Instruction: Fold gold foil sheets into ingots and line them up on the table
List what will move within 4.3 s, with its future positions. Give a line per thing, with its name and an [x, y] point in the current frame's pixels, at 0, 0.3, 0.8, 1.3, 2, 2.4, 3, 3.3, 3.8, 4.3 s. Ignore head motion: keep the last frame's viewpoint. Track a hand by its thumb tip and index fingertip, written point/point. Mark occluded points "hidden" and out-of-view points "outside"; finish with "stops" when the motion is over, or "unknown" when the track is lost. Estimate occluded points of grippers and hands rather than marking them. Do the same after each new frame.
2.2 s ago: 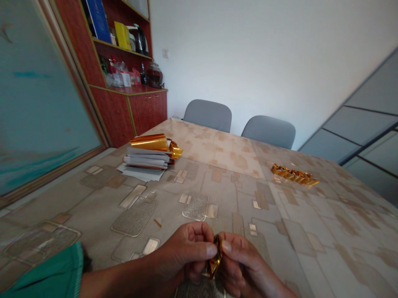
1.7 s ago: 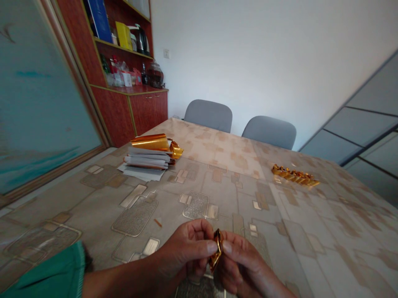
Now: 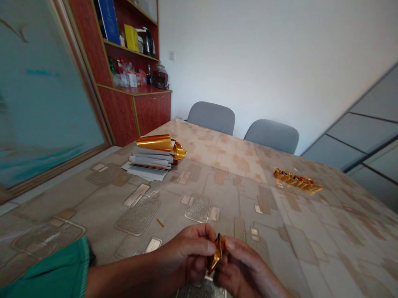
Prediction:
folded gold foil ingot: [215, 254] [220, 230] [217, 242] [222, 252] [223, 248] [224, 245] [224, 245] [225, 242] [227, 246] [219, 227]
left hand: [221, 248]/[215, 245] [211, 224]/[219, 232] [226, 272]/[231, 263] [223, 256]/[223, 267] [216, 240]/[218, 234] [218, 244]/[224, 228] [216, 248]/[219, 223] [219, 244]/[223, 231] [221, 257]/[228, 236] [221, 229]/[220, 241]
right hand: [228, 243]/[222, 252] [232, 239]/[223, 242] [234, 274]/[222, 259] unknown

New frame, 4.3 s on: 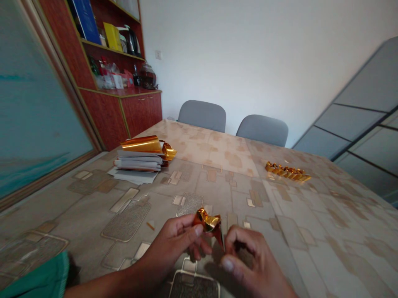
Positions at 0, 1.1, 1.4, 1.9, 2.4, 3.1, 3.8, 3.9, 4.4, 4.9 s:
folded gold foil ingot: [209, 224] [213, 235] [213, 233] [214, 232] [211, 232] [210, 235] [211, 236] [209, 234] [210, 236] [211, 237]
left hand: [210, 227]/[211, 238] [213, 244]/[221, 259] [214, 242]/[227, 253] [211, 241]/[223, 246] [213, 239]/[216, 237] [212, 233]/[213, 233] [210, 225]/[205, 227] [210, 225]/[205, 225] [211, 228]/[204, 227] [213, 241]/[211, 239]
right hand: [218, 256]/[226, 262] [214, 241]/[219, 257] [214, 238]/[222, 252] [216, 238]/[222, 253] [214, 239]/[220, 250] [216, 243]/[212, 236] [227, 238]/[216, 239] [220, 252]/[213, 249] [222, 252]/[211, 251] [221, 236]/[226, 251]

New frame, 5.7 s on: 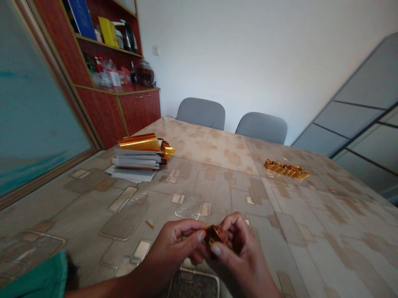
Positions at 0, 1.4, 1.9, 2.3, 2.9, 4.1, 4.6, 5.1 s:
folded gold foil ingot: [214, 237] [217, 232] [216, 235] [214, 238] [210, 259] [212, 257] [210, 256] [207, 250]
left hand: [212, 234]/[213, 242] [216, 238]/[205, 237] [215, 238]/[204, 239] [217, 240]/[206, 244] [209, 250]/[202, 248] [209, 255]/[211, 254] [208, 248]/[211, 236] [209, 247]/[210, 236]
right hand: [210, 245]/[221, 242] [215, 232]/[221, 240] [213, 235]/[220, 244] [224, 238]/[218, 246] [221, 240]/[219, 268] [224, 239]/[221, 278] [217, 239]/[203, 253] [216, 238]/[211, 260]

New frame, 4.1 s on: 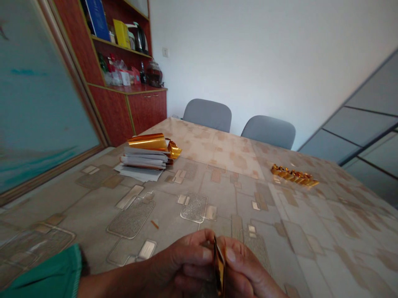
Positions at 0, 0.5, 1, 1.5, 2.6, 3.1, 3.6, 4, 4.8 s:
folded gold foil ingot: [220, 264] [217, 262] [214, 256] [216, 256] [212, 254] [211, 254] [210, 253] [209, 256] [220, 237]
left hand: [217, 262]/[219, 261] [215, 254]/[218, 242] [217, 253]/[216, 241] [214, 240]/[214, 235] [212, 239]/[212, 240] [215, 240]/[209, 243] [216, 247]/[209, 243] [213, 251]/[213, 238] [213, 253]/[216, 226]
right hand: [233, 246]/[229, 287] [225, 245]/[210, 259] [223, 244]/[217, 266] [221, 240]/[214, 264] [222, 241]/[224, 264] [219, 239]/[225, 268] [221, 242]/[224, 269] [221, 251]/[205, 247] [230, 255]/[219, 248]

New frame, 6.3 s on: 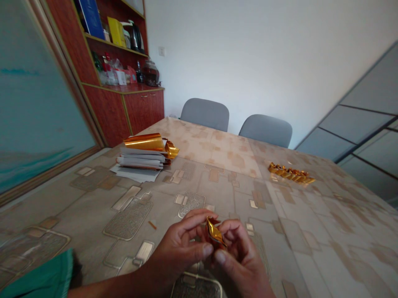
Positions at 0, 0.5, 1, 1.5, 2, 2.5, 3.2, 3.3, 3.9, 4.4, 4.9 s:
left hand: [212, 247]/[215, 219] [213, 244]/[211, 227] [216, 243]/[216, 224] [215, 238]/[223, 244] [216, 243]/[228, 247] [216, 243]/[233, 246] [212, 238]/[222, 229] [211, 231]/[219, 227] [219, 248]/[228, 251] [216, 243]/[228, 243] [214, 246]/[222, 240]
right hand: [221, 257]/[219, 238] [218, 260]/[221, 233] [212, 250]/[219, 240] [215, 244]/[211, 239] [214, 242]/[223, 256] [219, 242]/[224, 256] [221, 240]/[223, 255] [222, 240]/[224, 254] [221, 241]/[224, 254] [215, 245]/[214, 254] [221, 239]/[220, 242]

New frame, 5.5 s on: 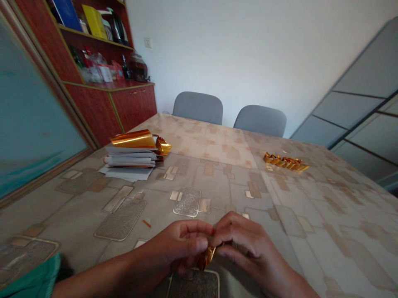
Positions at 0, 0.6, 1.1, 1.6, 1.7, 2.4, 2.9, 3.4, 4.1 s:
folded gold foil ingot: [208, 253] [205, 265] [205, 255] [206, 254] [205, 253] [206, 256] [204, 256] [202, 250] [205, 245]
left hand: [212, 243]/[219, 241] [212, 262]/[224, 245] [209, 252]/[217, 222] [207, 251]/[216, 220] [207, 250]/[216, 220] [208, 255]/[217, 224] [209, 250]/[219, 227] [210, 242]/[219, 240] [212, 251]/[220, 237]
right hand: [214, 254]/[210, 258] [204, 260]/[213, 250] [210, 251]/[217, 252] [211, 253]/[213, 250] [212, 250]/[213, 249] [211, 256]/[201, 252] [212, 259]/[197, 266] [209, 257]/[187, 250] [210, 253]/[190, 247]

